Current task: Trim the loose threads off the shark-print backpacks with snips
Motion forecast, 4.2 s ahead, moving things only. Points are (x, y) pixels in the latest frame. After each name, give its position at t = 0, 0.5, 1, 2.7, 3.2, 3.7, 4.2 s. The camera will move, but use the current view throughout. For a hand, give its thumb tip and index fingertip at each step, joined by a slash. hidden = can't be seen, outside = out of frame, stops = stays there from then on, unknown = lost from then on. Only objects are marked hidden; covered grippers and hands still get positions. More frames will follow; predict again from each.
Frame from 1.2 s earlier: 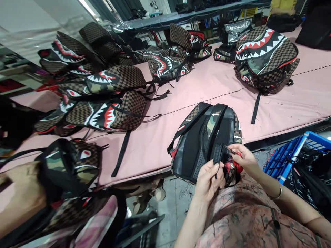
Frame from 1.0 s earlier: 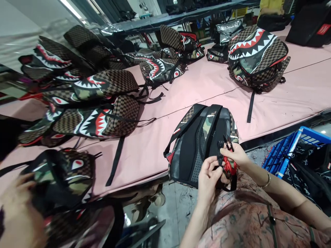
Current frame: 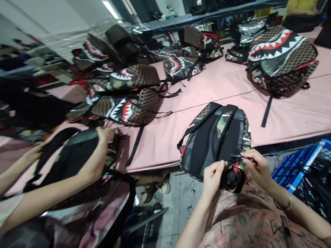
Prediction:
shark-print checkered camo backpack: (216, 145) (216, 150) (216, 150) (223, 148) stops
red-handled thread snips: (247, 160) (251, 169) (246, 169) (207, 158) (209, 157) (210, 155) (209, 152)
left hand: (222, 161)/(227, 162) (173, 144)/(174, 146) (172, 139)/(174, 142) (197, 154)/(195, 148) stops
right hand: (245, 160)/(241, 157) (250, 165)/(247, 159) (244, 164)/(241, 159) (200, 148)/(201, 150) (200, 148)/(201, 150) (202, 147)/(202, 148) (203, 146)/(204, 148)

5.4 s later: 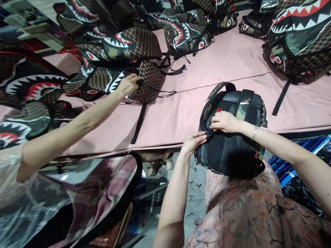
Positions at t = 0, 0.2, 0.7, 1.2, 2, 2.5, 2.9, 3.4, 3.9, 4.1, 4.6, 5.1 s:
shark-print checkered camo backpack: (232, 132) (232, 132) (232, 132) (232, 131) (231, 132) (232, 132) (232, 133) (231, 132) (233, 134) (233, 133) (229, 139) (226, 140)
red-handled thread snips: (218, 114) (219, 115) hidden hidden (226, 140) (219, 141) (227, 125) (213, 132) (207, 134) (205, 134) (242, 144) (267, 131)
left hand: (207, 137)/(205, 133) (207, 137)/(205, 133) (211, 139)/(209, 134) (210, 139)/(209, 133) (204, 136)/(202, 132) (204, 137)/(202, 133) (204, 136)/(202, 132) (205, 136)/(203, 133) (198, 137)/(197, 136) (194, 136)/(195, 135) (184, 139)/(184, 142) (183, 107)/(185, 111)
right hand: (212, 129)/(212, 129) (214, 129)/(214, 128) (215, 130)/(215, 128) (214, 130)/(215, 129) (215, 132)/(218, 135) (208, 134)/(208, 130) (215, 133)/(214, 131) (207, 137)/(209, 132) (200, 138)/(203, 137) (198, 138)/(201, 137) (231, 131)/(227, 135) (267, 126)/(263, 126)

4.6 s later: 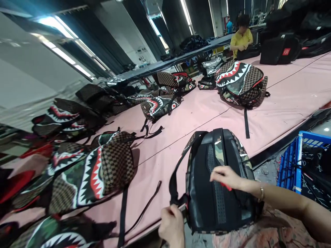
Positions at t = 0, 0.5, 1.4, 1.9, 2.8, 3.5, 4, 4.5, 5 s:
shark-print checkered camo backpack: (220, 180) (218, 181) (206, 143) (203, 145) (205, 149) (205, 148) (207, 147) stops
red-handled thread snips: (226, 185) (249, 155) (249, 134) (256, 128) (179, 156) (199, 140) (205, 136) (195, 132) hidden
left hand: (173, 206)/(174, 210) (164, 171)/(168, 173) (166, 163)/(157, 153) (167, 157)/(161, 150) (144, 157)/(157, 154) (115, 175)/(137, 169) (149, 146)/(154, 147) (161, 133)/(164, 136) (158, 128)/(160, 136)
right hand: (211, 176)/(211, 182) (245, 151)/(244, 151) (242, 131)/(245, 133) (249, 122)/(248, 120) (180, 163)/(179, 156) (191, 146)/(192, 139) (196, 138)/(199, 133) (189, 136)/(192, 132) (175, 132)/(180, 129)

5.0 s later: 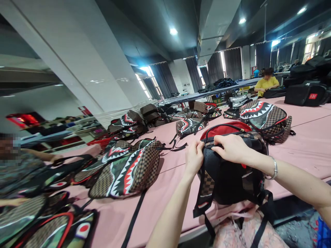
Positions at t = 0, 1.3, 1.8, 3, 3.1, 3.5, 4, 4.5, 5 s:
red-handled thread snips: hidden (232, 147) (230, 150) (274, 150) (273, 150) (249, 183) (245, 179) (234, 158) (252, 173)
left hand: (201, 143)/(201, 149) (207, 141)/(208, 143) (207, 138)/(208, 143) (222, 166)/(207, 146) (220, 165)/(206, 145) (200, 148)/(202, 137) (218, 151)/(217, 152) (217, 146)/(218, 150) (191, 171)/(205, 178)
right hand: (214, 147)/(217, 146) (230, 148)/(230, 148) (228, 151)/(229, 151) (273, 135)/(272, 134) (272, 135)/(269, 138) (246, 188)/(245, 171) (242, 181)/(240, 170) (232, 159)/(232, 157) (240, 158)/(240, 157)

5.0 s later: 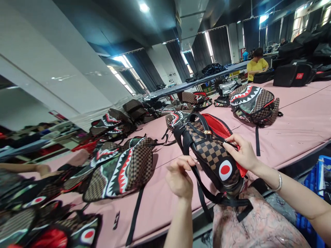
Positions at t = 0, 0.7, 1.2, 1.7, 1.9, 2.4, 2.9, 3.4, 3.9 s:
shark-print checkered camo backpack: (212, 153) (212, 154) (212, 153) (211, 151) (211, 151) (210, 152) (207, 154) (216, 146) (219, 152)
red-handled thread snips: (237, 157) (241, 169) (241, 163) (253, 151) (252, 186) (243, 185) (244, 173) (253, 137) hidden
left hand: (172, 164)/(190, 169) (213, 172)/(217, 174) (211, 163)/(210, 169) (225, 156)/(223, 161) (225, 156)/(224, 161) (225, 157)/(224, 162) (200, 172)/(209, 173) (211, 168)/(211, 162) (231, 183)/(237, 176)
right hand: (225, 145)/(226, 143) (232, 163)/(236, 145) (232, 153)/(236, 139) (248, 141)/(250, 138) (246, 167)/(244, 173) (238, 165)/(238, 172) (241, 170)/(242, 161) (247, 130)/(250, 124) unknown

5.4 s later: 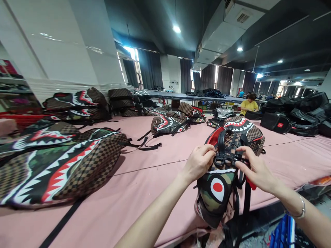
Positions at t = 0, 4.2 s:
shark-print checkered camo backpack: (221, 176) (133, 128)
shark-print checkered camo backpack: (244, 131) (215, 192)
left hand: (212, 155)/(217, 156) (200, 163)/(193, 157)
right hand: (237, 163)/(234, 152) (248, 236)/(251, 241)

